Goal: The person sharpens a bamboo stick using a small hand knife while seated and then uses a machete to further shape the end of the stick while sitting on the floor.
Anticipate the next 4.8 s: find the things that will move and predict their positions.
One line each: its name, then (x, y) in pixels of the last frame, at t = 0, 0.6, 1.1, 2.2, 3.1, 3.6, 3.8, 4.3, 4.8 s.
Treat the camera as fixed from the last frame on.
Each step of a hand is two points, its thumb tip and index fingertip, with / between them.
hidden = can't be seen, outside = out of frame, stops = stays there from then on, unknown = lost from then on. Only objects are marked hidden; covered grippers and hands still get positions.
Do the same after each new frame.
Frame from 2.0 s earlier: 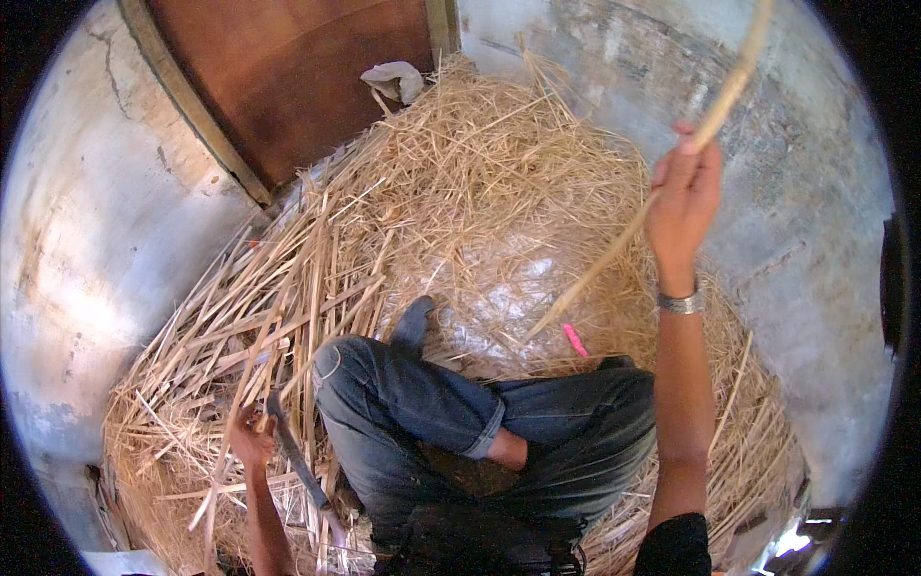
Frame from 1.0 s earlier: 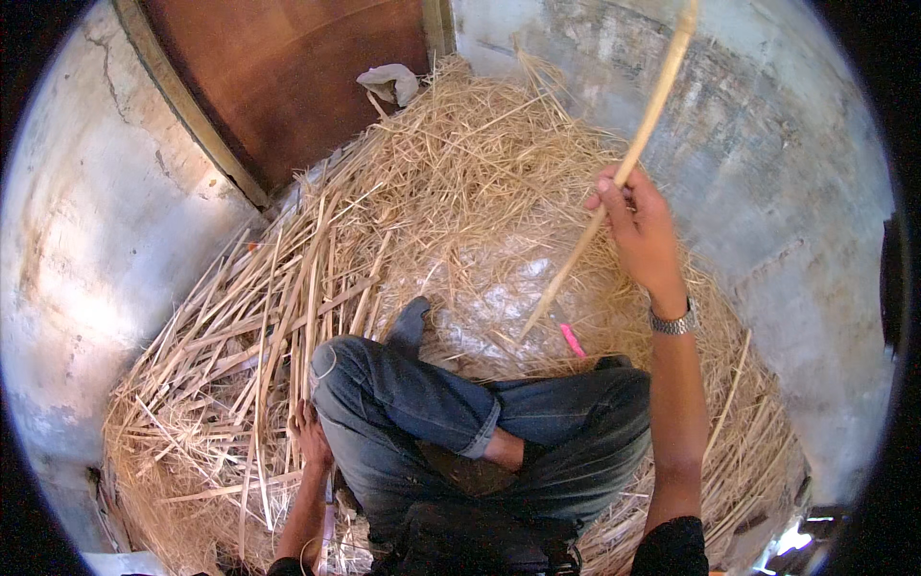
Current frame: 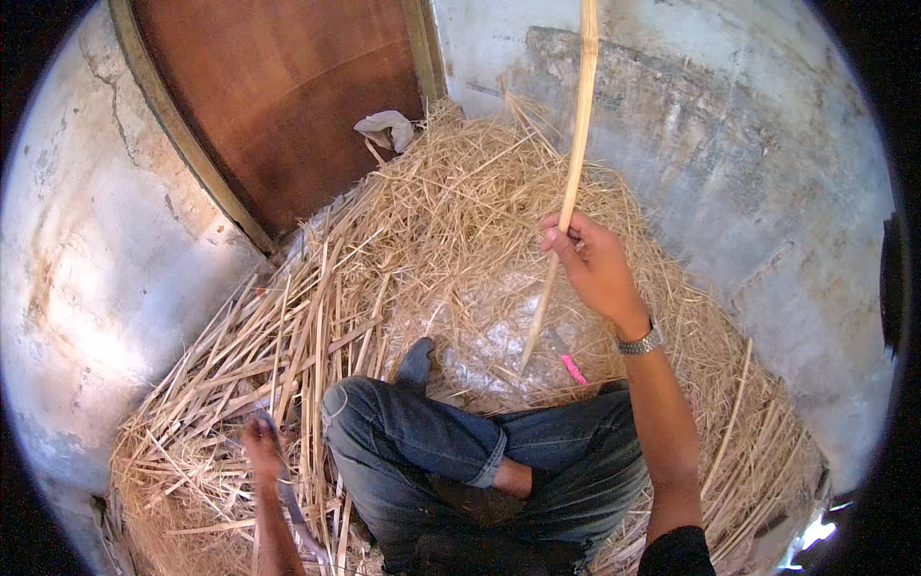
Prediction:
long bamboo stick: (573, 187) (581, 167) (545, 182) (566, 189) (484, 194) (519, 194) (479, 192) (454, 187) (435, 179)
machete with dark blade: (286, 490) (310, 261) (511, 266) (536, 291) (586, 276) (575, 233) (537, 233) (572, 271) (539, 293)
left hand: (255, 422)/(260, 423) (261, 198)/(271, 204) (492, 213)/(496, 223) (378, 228)/(374, 212) (531, 255)/(518, 241) (563, 275)/(539, 249) (537, 257)/(509, 237) (498, 207)/(484, 210) (458, 190)/(472, 196)
right hand: (550, 229)/(545, 226) (540, 274)/(532, 266) (529, 297)/(523, 288) (544, 281)/(544, 276) (588, 258)/(595, 256) (578, 197)/(586, 180) (567, 286)/(588, 246) (549, 373)/(553, 377) (533, 392)/(530, 410)

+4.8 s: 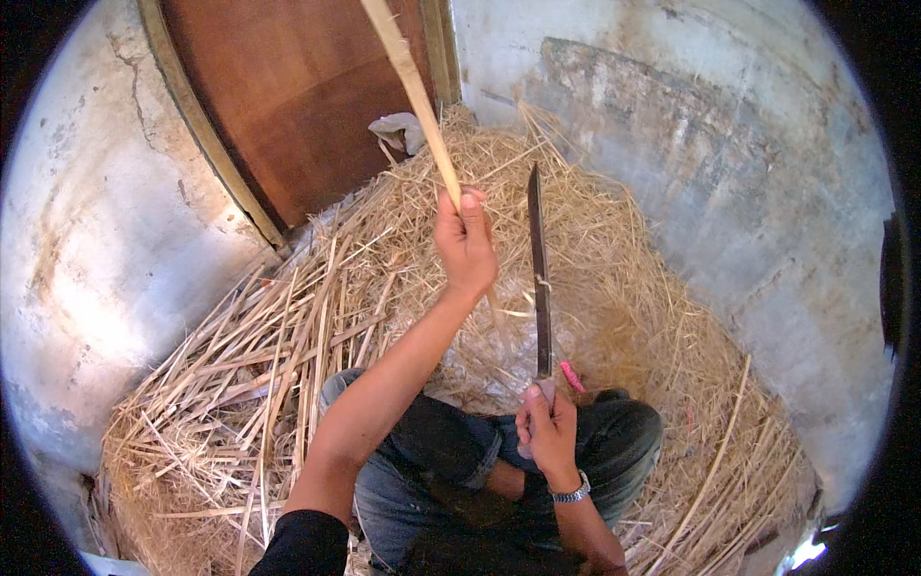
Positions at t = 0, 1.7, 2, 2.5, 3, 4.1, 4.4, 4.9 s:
long bamboo stick: (449, 180) (438, 155) (448, 149) (442, 152) (489, 145) (446, 140) (400, 147) (402, 138)
machete with dark blade: (543, 295) (507, 336) (643, 286) (650, 263) (667, 278) (671, 264) (492, 400) (498, 378)
left hand: (470, 192)/(482, 198) (421, 148)/(460, 170) (429, 146)/(464, 167) (429, 148)/(455, 171) (489, 135)/(500, 158) (444, 138)/(464, 162) (399, 142)/(426, 162) (391, 132)/(425, 149)
right hand: (532, 391)/(528, 410) (515, 414)/(509, 431) (597, 397)/(557, 409) (574, 400)/(553, 424) (601, 408)/(559, 424) (578, 388)/(546, 407) (513, 419)/(506, 447) (524, 431)/(521, 456)

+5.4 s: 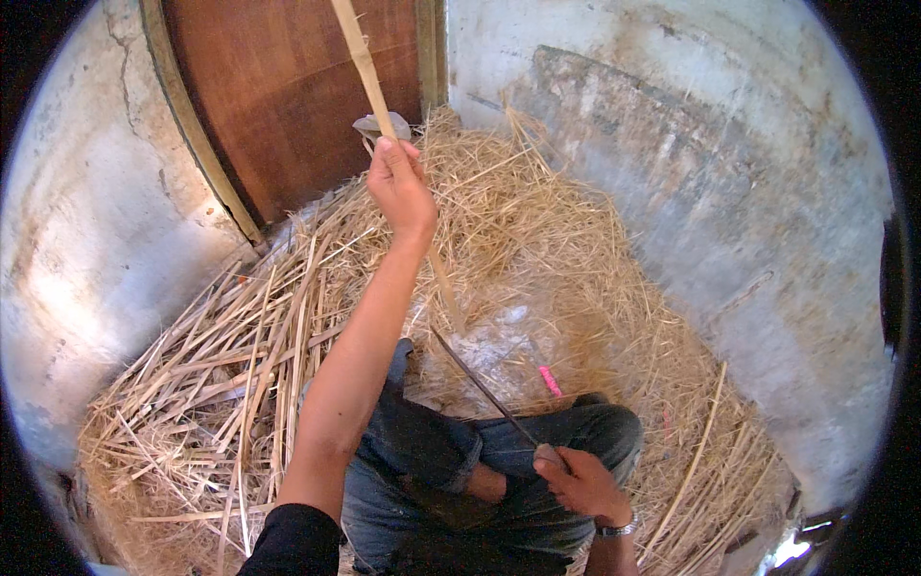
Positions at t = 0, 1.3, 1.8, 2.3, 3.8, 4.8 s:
long bamboo stick: (391, 144) (458, 143) (467, 135) (446, 140) (487, 146) (481, 141)
machete with dark blade: (498, 403) (501, 333) (517, 317) (514, 380) (644, 274) (578, 275)
left hand: (378, 140)/(411, 156) (454, 134)/(468, 179) (464, 127)/(477, 176) (442, 127)/(459, 179) (488, 134)/(493, 183) (480, 127)/(489, 176)
right hand: (539, 463)/(545, 462) (525, 402)/(503, 428) (544, 387)/(522, 421) (533, 404)/(514, 430) (579, 401)/(542, 410) (575, 352)/(533, 376)

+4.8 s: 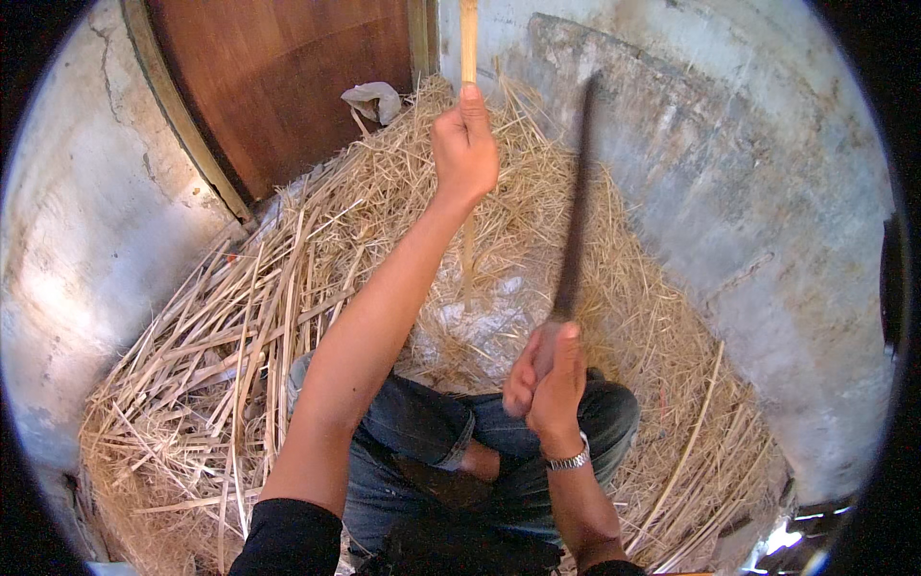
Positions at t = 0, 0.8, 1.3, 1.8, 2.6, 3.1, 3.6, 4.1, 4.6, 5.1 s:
long bamboo stick: (469, 104) (453, 102) (456, 104) hidden hidden (430, 108) (440, 108) (450, 105) (432, 120) (393, 125)
machete with dark blade: (574, 245) (554, 294) (615, 253) (618, 241) (482, 362) (482, 371) (511, 299) (507, 357) (495, 337) (491, 341)
left hand: (467, 88)/(478, 140) (451, 85)/(463, 132) (449, 80)/(462, 133) unknown
right hand: (570, 327)/(526, 352) (524, 373)/(502, 395) (547, 366)/(514, 391) (553, 354)/(524, 377) (484, 394)/(481, 420) (485, 400)/(482, 427) (517, 361)/(503, 391) (520, 396)/(505, 423) (498, 378)/(489, 410) (495, 375)/(490, 399)

